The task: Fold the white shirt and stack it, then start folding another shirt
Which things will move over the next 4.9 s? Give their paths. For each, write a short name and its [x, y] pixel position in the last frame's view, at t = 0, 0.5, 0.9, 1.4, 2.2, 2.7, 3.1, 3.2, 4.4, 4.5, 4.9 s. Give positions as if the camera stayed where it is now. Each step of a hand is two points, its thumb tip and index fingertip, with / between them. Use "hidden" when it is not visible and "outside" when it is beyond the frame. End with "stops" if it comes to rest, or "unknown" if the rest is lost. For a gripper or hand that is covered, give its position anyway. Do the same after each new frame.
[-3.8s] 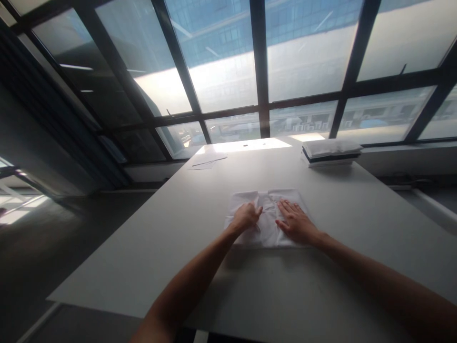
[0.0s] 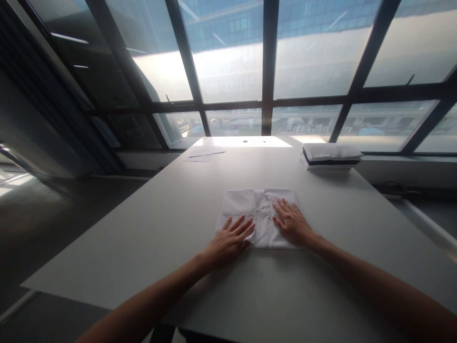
white shirt: [261, 219] [261, 219] [261, 219] [263, 218] [266, 219] [265, 218] [259, 216] [257, 216] [233, 218] stops
left hand: [251, 242]/[256, 226] [250, 192]/[252, 187] [252, 189]/[254, 188] [259, 209]/[258, 198] [263, 221]/[261, 206] [272, 218]/[266, 202] [255, 206]/[260, 196] [252, 202]/[257, 193] [228, 197]/[235, 200] [227, 196]/[232, 201] [221, 199]/[219, 191]
right hand: [274, 217]/[273, 203] [274, 217]/[272, 203] [274, 218]/[272, 204] [265, 235]/[258, 217] [298, 204]/[299, 202] [291, 207]/[287, 204] [275, 197]/[269, 191] [272, 196]/[267, 190] [239, 206]/[241, 193] [238, 207]/[240, 194] [236, 211]/[239, 198]

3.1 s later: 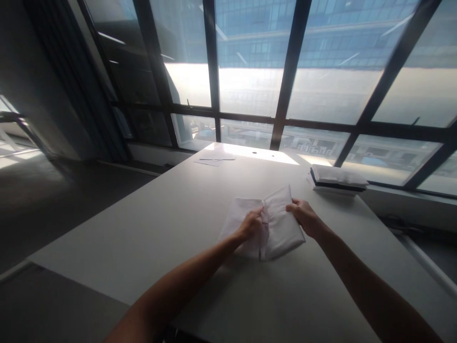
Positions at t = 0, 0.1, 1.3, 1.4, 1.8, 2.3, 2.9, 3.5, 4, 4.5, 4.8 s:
white shirt: [266, 227] [263, 226] [239, 225] [238, 224] [236, 226] [239, 230] [241, 221] [250, 225] [274, 219] stops
left hand: [262, 217]/[267, 207] [260, 213]/[265, 204] [236, 203]/[242, 207] [236, 202]/[240, 208] [229, 205]/[227, 196] [239, 209]/[242, 201] [236, 204]/[240, 197] [236, 201]/[236, 198] [276, 212]/[281, 206] [267, 206]/[265, 198] [249, 205]/[250, 198]
right hand: [285, 210]/[279, 204] [283, 209]/[277, 203] [247, 214]/[249, 202] [245, 214]/[248, 202] [243, 218]/[246, 206] [244, 209]/[246, 201] [218, 239]/[227, 218] [264, 247]/[247, 245] [278, 212]/[276, 203] [287, 210]/[291, 205] [300, 210]/[302, 204]

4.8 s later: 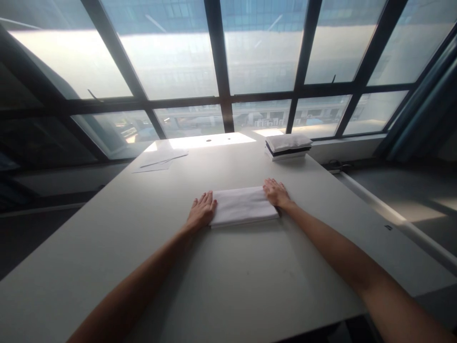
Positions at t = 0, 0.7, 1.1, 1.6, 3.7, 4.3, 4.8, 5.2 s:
white shirt: [243, 206] [241, 205] [241, 205] [243, 203] [242, 204] [282, 144] [288, 137] [287, 138]
left hand: [214, 200]/[214, 192] [218, 222]/[219, 211] [217, 223]/[223, 219] [236, 202]/[240, 192] [221, 208]/[219, 212] [268, 150]/[264, 151] [277, 141]/[274, 143] [261, 144]/[262, 146]
right hand: [265, 186]/[265, 180] [267, 217]/[257, 210] [272, 212]/[258, 209] [253, 195]/[249, 187] [268, 201]/[270, 201] [305, 146]/[304, 144] [305, 134]/[306, 135] [317, 136]/[315, 136]

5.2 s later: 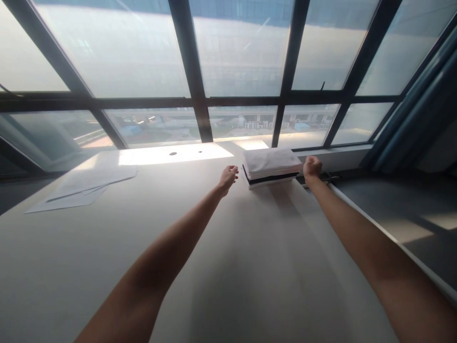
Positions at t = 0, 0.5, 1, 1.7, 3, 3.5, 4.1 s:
white shirt: [271, 158] [271, 158] [271, 158] [271, 158] [263, 170] [205, 206] [170, 219]
white shirt: [273, 171] [273, 171] [273, 171] [273, 171] [264, 185] [203, 229] [169, 243]
dark navy shirt: [273, 177] [273, 177] [273, 177] [273, 177] [265, 191] [206, 235] [174, 250]
folded white garment: [273, 183] [273, 183] [273, 183] [273, 183] [264, 197] [208, 240] [175, 259]
left hand: [236, 168]/[238, 169] [212, 221]/[213, 208] [201, 251]/[202, 231] [209, 244]/[207, 224] [244, 210]/[240, 194] [175, 267]/[178, 245] [122, 291]/[137, 270]
right hand: [309, 159]/[305, 158] [253, 201]/[250, 194] [205, 248]/[210, 227] [222, 243]/[223, 224] [284, 194]/[284, 188] [233, 234]/[238, 219] [215, 244]/[213, 230]

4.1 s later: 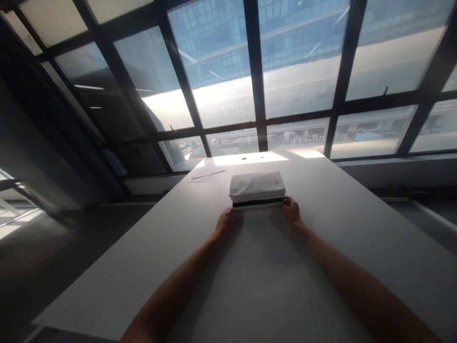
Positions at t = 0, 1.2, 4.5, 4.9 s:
white shirt: [257, 184] [259, 184] [175, 210] [160, 227]
left hand: [234, 217]/[239, 210] [254, 194]/[256, 188] [124, 236]/[133, 229] [168, 245]/[179, 246]

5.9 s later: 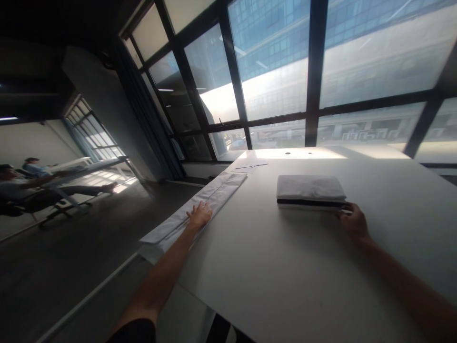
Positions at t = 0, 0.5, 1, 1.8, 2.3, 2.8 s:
white shirt: [311, 188] [315, 185] [315, 183] [271, 218] [256, 203] [194, 206]
folded white garment: [311, 209] [316, 207] [310, 206] [324, 208] stops
left hand: [213, 207]/[210, 201] [305, 195]/[310, 185] [303, 176]/[300, 180] [245, 212]/[242, 202] [225, 202]/[227, 195] [162, 229]/[153, 218]
right hand: [338, 212]/[342, 204] [339, 209]/[340, 202] [323, 203]/[320, 210] [297, 199]/[297, 201] [275, 175]/[275, 177] [244, 159]/[241, 156]

